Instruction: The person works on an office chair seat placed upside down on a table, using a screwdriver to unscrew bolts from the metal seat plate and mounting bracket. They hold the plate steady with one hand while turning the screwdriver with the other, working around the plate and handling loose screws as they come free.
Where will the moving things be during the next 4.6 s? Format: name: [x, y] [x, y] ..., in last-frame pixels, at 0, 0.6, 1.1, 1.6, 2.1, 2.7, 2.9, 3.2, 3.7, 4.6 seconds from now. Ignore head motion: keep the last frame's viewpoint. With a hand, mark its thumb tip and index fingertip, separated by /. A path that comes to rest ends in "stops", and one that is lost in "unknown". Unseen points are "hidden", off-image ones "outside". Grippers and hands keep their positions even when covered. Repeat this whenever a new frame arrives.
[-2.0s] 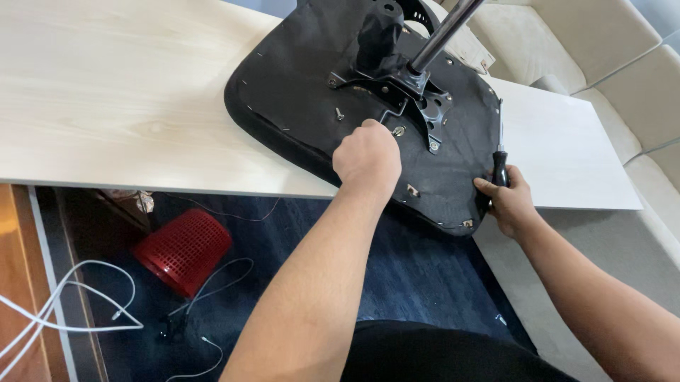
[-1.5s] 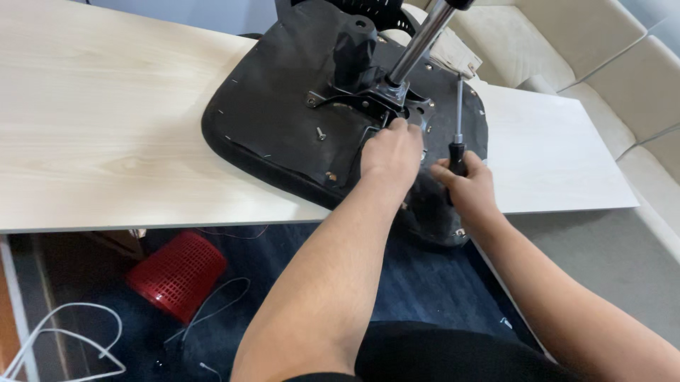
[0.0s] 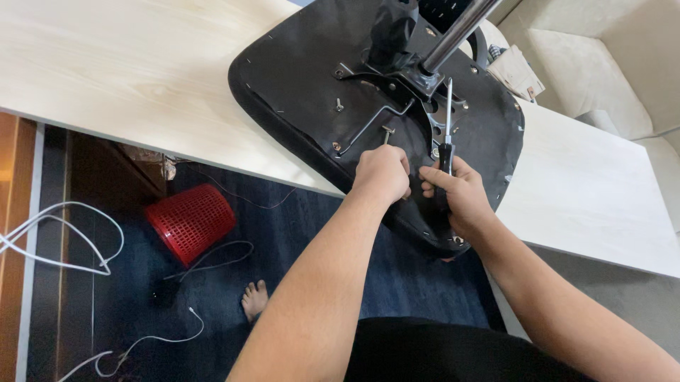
black-handled screwdriver: [447, 144] [444, 150] [436, 153] [483, 189] [483, 175] [459, 142] [459, 145] [464, 146] [463, 144] [463, 134]
right hand: [425, 170]/[431, 170] [422, 176]/[429, 177] [419, 182]/[424, 178] [507, 209]/[502, 188] [502, 182]/[504, 163] [458, 131]/[467, 116] [464, 129]/[473, 115] [469, 135]/[477, 122] [474, 143]/[476, 117] [472, 125]/[481, 100]

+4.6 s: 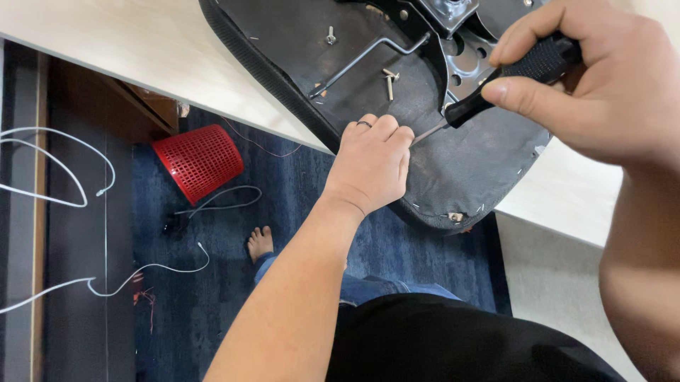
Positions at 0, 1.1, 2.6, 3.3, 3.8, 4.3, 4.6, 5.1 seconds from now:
black-handled screwdriver: [478, 101] [458, 83] [442, 95] [449, 90] [447, 93] [440, 99] [452, 94] [454, 94]
left hand: [406, 154]/[408, 143] [407, 156]/[406, 147] [396, 165]/[403, 159] [392, 164]/[404, 162] [392, 166]/[403, 165] [393, 164]/[402, 163] [399, 159]/[404, 157] [400, 151]/[405, 147]
right hand: [492, 89]/[510, 55] [473, 48]/[491, 10] [446, 72]/[459, 39] [447, 73]/[451, 36] [446, 90]/[436, 55] [437, 79]/[445, 42] [456, 73]/[471, 39] [468, 67]/[498, 29]

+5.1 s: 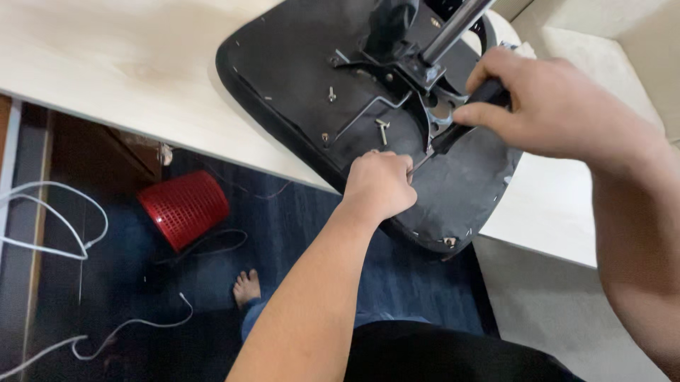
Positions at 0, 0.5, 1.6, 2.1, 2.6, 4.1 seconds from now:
black-handled screwdriver: [450, 136] [461, 114] [465, 119] [441, 121] [455, 125] [445, 117]
left hand: [403, 184]/[407, 181] [402, 176]/[401, 160] [408, 180]/[409, 162] [399, 183]/[408, 174] [397, 182]/[408, 172] [391, 172]/[407, 164]
right hand: [461, 115]/[480, 87] [485, 91]/[494, 86] [485, 99]/[497, 76] [447, 92]/[456, 73] [468, 111]/[470, 83] [460, 76]/[471, 86]

